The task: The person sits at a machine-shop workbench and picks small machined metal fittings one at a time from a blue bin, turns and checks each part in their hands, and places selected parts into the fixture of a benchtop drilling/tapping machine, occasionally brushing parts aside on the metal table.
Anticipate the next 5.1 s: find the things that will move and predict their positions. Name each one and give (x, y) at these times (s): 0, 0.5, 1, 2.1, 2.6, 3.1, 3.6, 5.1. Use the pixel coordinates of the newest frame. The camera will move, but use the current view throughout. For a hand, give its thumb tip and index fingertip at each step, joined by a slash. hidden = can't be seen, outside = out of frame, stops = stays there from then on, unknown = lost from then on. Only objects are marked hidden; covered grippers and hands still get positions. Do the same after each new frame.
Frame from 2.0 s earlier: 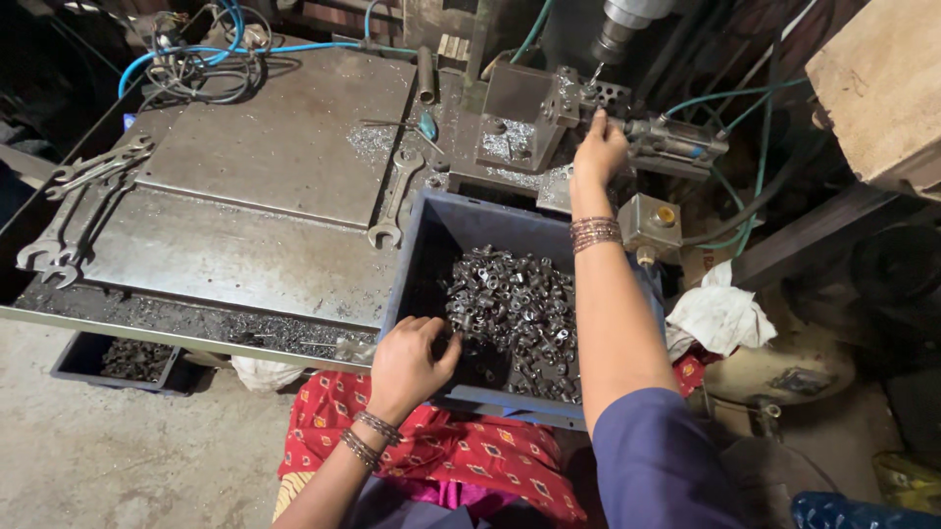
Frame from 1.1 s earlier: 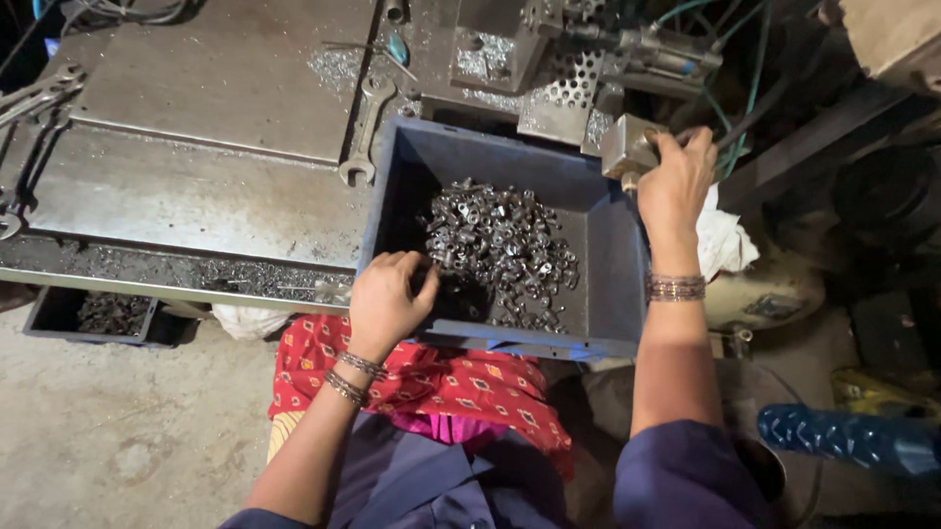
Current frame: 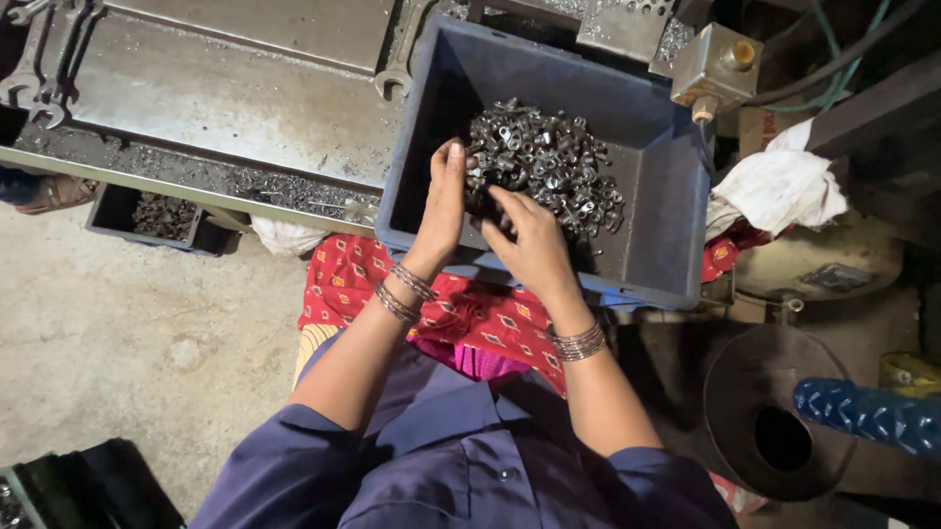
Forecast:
red patterned cloth: (456, 314) (456, 314) (456, 314) (452, 311) (446, 309) (426, 298) (444, 312) (444, 312)
left hand: (452, 151)/(458, 139) (495, 204)/(499, 180) (512, 207)/(499, 174) (381, 218)/(369, 217) (383, 210)/(362, 200) (258, 179)/(250, 183) (239, 153)/(261, 151) (465, 210)/(451, 203)
right hand: (484, 221)/(494, 190) (525, 191)/(524, 184) (522, 194)/(520, 186) (524, 189)/(522, 186) (519, 191)/(516, 188) (518, 189)/(515, 186) (515, 190)/(515, 187) outside

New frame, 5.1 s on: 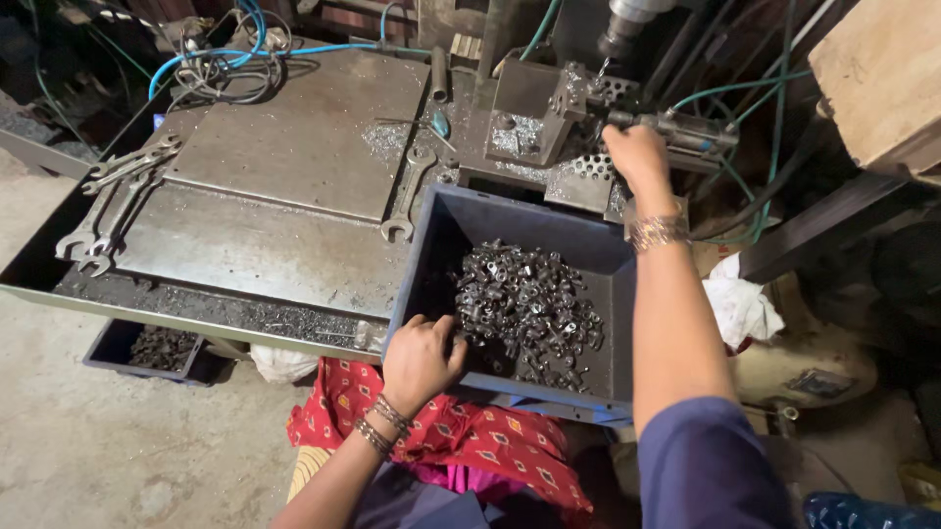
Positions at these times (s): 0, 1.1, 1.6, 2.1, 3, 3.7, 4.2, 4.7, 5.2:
left hand: (461, 337)/(449, 331) (462, 341)/(451, 326) (458, 337)/(449, 321) (456, 341)/(466, 312) (466, 338)/(447, 331) (464, 336)/(444, 338) stops
right hand: (607, 126)/(618, 146) (614, 122)/(619, 114) (682, 231)/(670, 207) (512, 297)/(501, 296) (498, 303)/(490, 301) (483, 312)/(479, 308) stops

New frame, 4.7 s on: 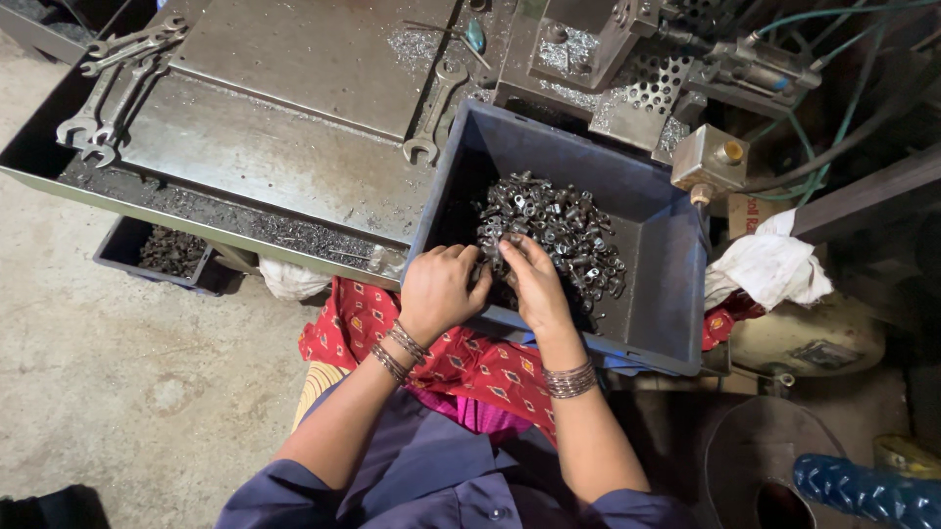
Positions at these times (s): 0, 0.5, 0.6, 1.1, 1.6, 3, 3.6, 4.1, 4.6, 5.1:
small metal fitting: (510, 241) (511, 240) (511, 240) (512, 242) (509, 245) (676, 85) (680, 19) (668, 21) (668, 21) hidden
left hand: (489, 269)/(468, 268) (487, 269)/(469, 268) (487, 269)/(469, 268) (488, 268)/(470, 267) (488, 273)/(471, 267) (490, 270)/(470, 269) (490, 267)/(472, 265) (488, 269)/(470, 268) (487, 270)/(467, 269) (463, 296)/(459, 267)
right hand: (505, 245)/(501, 241) (506, 245)/(503, 242) (506, 246)/(503, 241) (505, 246)/(502, 240) (491, 253)/(498, 242) (681, 77)/(683, 74) (688, 1)/(667, 24) (736, 158)/(733, 139) (744, 170)/(732, 145) (578, 272)/(596, 243)

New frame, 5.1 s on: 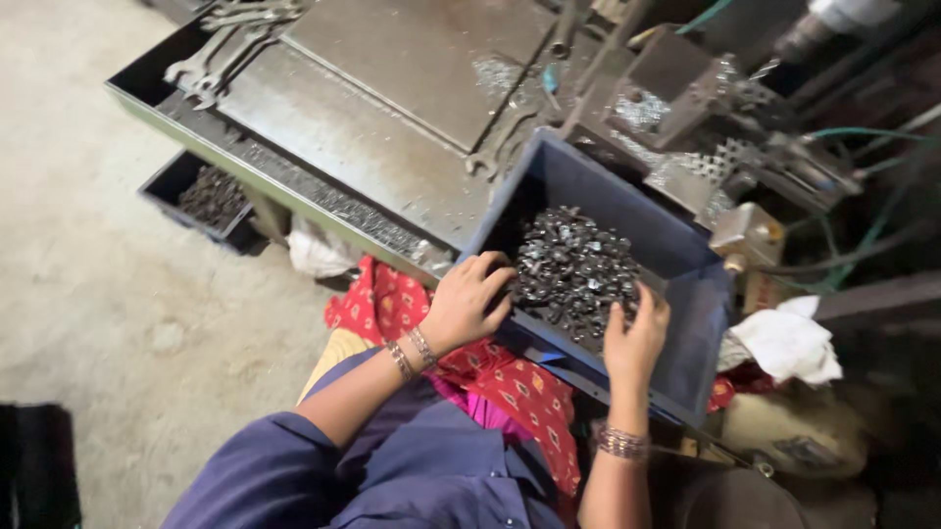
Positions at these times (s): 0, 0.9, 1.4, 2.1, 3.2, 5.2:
red patterned cloth: (470, 360) (468, 346) (447, 324) (414, 288) (398, 286) hidden
left hand: (507, 300)/(512, 272) (366, 287)/(357, 279) (371, 230)/(359, 233) (391, 232)/(385, 229) (399, 235)/(389, 243) outside
right hand: (611, 306)/(633, 282) (594, 305)/(600, 295) (593, 307)/(597, 299) (594, 316)/(597, 312) (588, 278)/(592, 278) (179, 50)/(205, 47)

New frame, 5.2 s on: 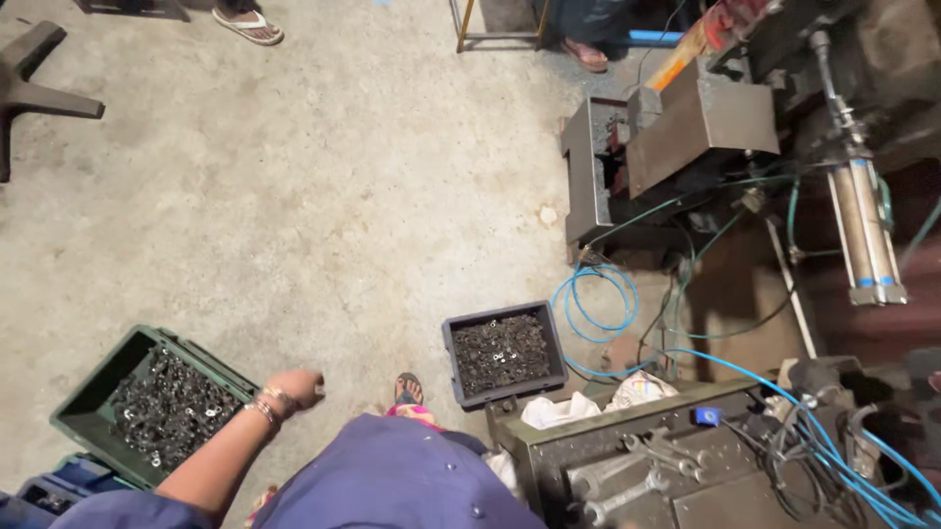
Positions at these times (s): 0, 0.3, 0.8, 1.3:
left hand: (329, 391)/(327, 378) (305, 291)/(303, 289) (219, 53)/(217, 59) outside
right hand: (599, 482)/(617, 480) (523, 253)/(536, 242) (407, 54)/(410, 48) outside

